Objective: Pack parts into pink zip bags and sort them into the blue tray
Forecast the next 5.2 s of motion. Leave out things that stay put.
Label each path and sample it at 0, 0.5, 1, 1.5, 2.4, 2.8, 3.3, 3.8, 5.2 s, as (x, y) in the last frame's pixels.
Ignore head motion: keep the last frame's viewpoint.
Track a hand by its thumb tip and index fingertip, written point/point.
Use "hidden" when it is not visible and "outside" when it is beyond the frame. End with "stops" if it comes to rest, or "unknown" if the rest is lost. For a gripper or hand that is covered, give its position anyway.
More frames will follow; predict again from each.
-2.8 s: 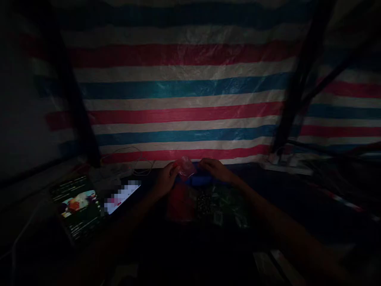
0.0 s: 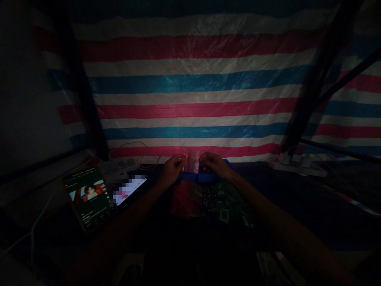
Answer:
left hand: (186, 162)/(185, 159) (186, 161)/(183, 153) (186, 160)/(187, 160) (185, 164)/(189, 153) (186, 161)/(182, 167) (186, 161)/(181, 165) (180, 160)/(184, 154) (186, 160)/(184, 166) (180, 161)/(180, 157)
right hand: (200, 159)/(201, 162) (199, 163)/(199, 162) (197, 160)/(200, 160) (197, 159)/(202, 159) (198, 158)/(198, 162) (197, 158)/(198, 162) (198, 160)/(197, 160) (197, 158)/(201, 165) (198, 162)/(196, 156)

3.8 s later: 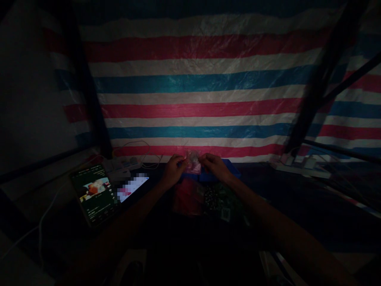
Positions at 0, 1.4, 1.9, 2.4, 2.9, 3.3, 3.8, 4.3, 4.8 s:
left hand: (188, 160)/(186, 165) (182, 161)/(182, 157) (186, 158)/(185, 156) (190, 161)/(195, 161) (190, 165)/(192, 157) (190, 160)/(187, 167) (185, 156)/(189, 166) (191, 163)/(187, 153) (190, 163)/(184, 156)
right hand: (199, 157)/(203, 164) (200, 162)/(198, 156) (199, 162)/(199, 158) (196, 161)/(193, 161) (198, 161)/(201, 154) (199, 158)/(200, 161) (203, 156)/(203, 159) (201, 156)/(204, 161) (199, 159)/(201, 161)

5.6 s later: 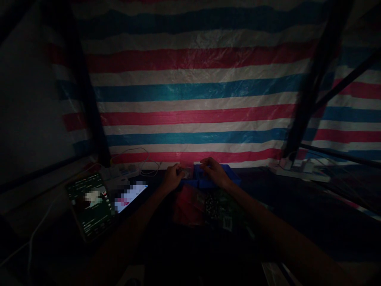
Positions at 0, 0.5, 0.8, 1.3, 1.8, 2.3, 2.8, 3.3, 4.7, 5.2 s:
small pink zip bag: hidden hidden hidden hidden hidden (192, 179) (199, 164) (197, 167) (195, 168) (193, 170)
left hand: (182, 173)/(185, 168) (185, 173)/(187, 172) (187, 173)/(185, 178) (185, 173)/(185, 174) (186, 171)/(186, 173) (184, 169)/(187, 166) (187, 168)/(188, 165) (190, 169)/(190, 173) (189, 169)/(189, 168) (186, 166)/(185, 173)
right hand: (201, 166)/(201, 164) (200, 167)/(200, 165) (200, 166)/(201, 168) (196, 198)/(196, 197) unknown

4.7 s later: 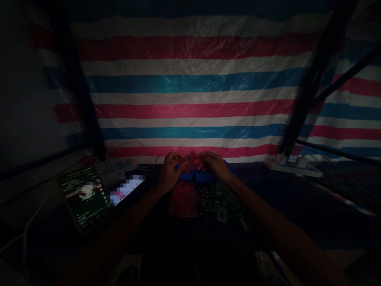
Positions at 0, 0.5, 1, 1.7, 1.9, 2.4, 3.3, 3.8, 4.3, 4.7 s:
left hand: (186, 163)/(186, 162) (183, 160)/(182, 167) (183, 160)/(182, 165) (187, 163)/(185, 166) (183, 161)/(182, 161) (188, 167)/(186, 156) (186, 162)/(184, 164) (184, 161)/(180, 156) (182, 161)/(179, 155) (180, 159)/(178, 153)
right hand: (200, 156)/(198, 158) (196, 159)/(199, 164) (194, 161)/(196, 163) (195, 159)/(197, 162) (194, 161)/(196, 163) (195, 160)/(195, 162) stops

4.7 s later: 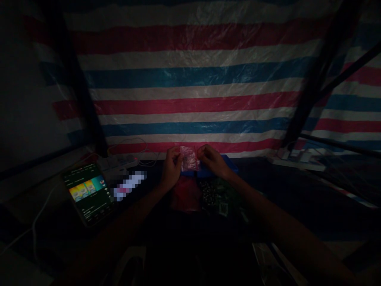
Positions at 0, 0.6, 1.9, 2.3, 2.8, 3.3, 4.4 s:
left hand: (182, 155)/(179, 149) (179, 155)/(184, 150) (185, 155)/(189, 158) (183, 158)/(187, 154) (188, 159)/(189, 157) (186, 156)/(185, 162) unknown

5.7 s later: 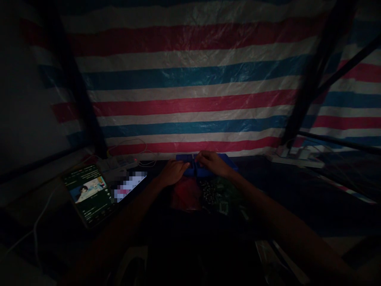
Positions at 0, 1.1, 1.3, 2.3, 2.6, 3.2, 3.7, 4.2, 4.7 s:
small pink zip bag: hidden (188, 183) (189, 178) (198, 167) (199, 167) (193, 162) stops
left hand: (188, 165)/(190, 170) (184, 160)/(185, 162) (184, 159)/(186, 159) (195, 167)/(192, 166) (197, 176)/(195, 165) (187, 158)/(185, 158) (185, 156)/(183, 152) (188, 159)/(187, 160) (185, 157)/(184, 160)
right hand: (195, 158)/(197, 164) (193, 183)/(196, 179) (194, 177)/(198, 175) (198, 154)/(198, 156) (197, 157)/(196, 157) (197, 151)/(199, 161) (193, 163)/(198, 163) (195, 155)/(198, 158) (195, 159)/(197, 161)

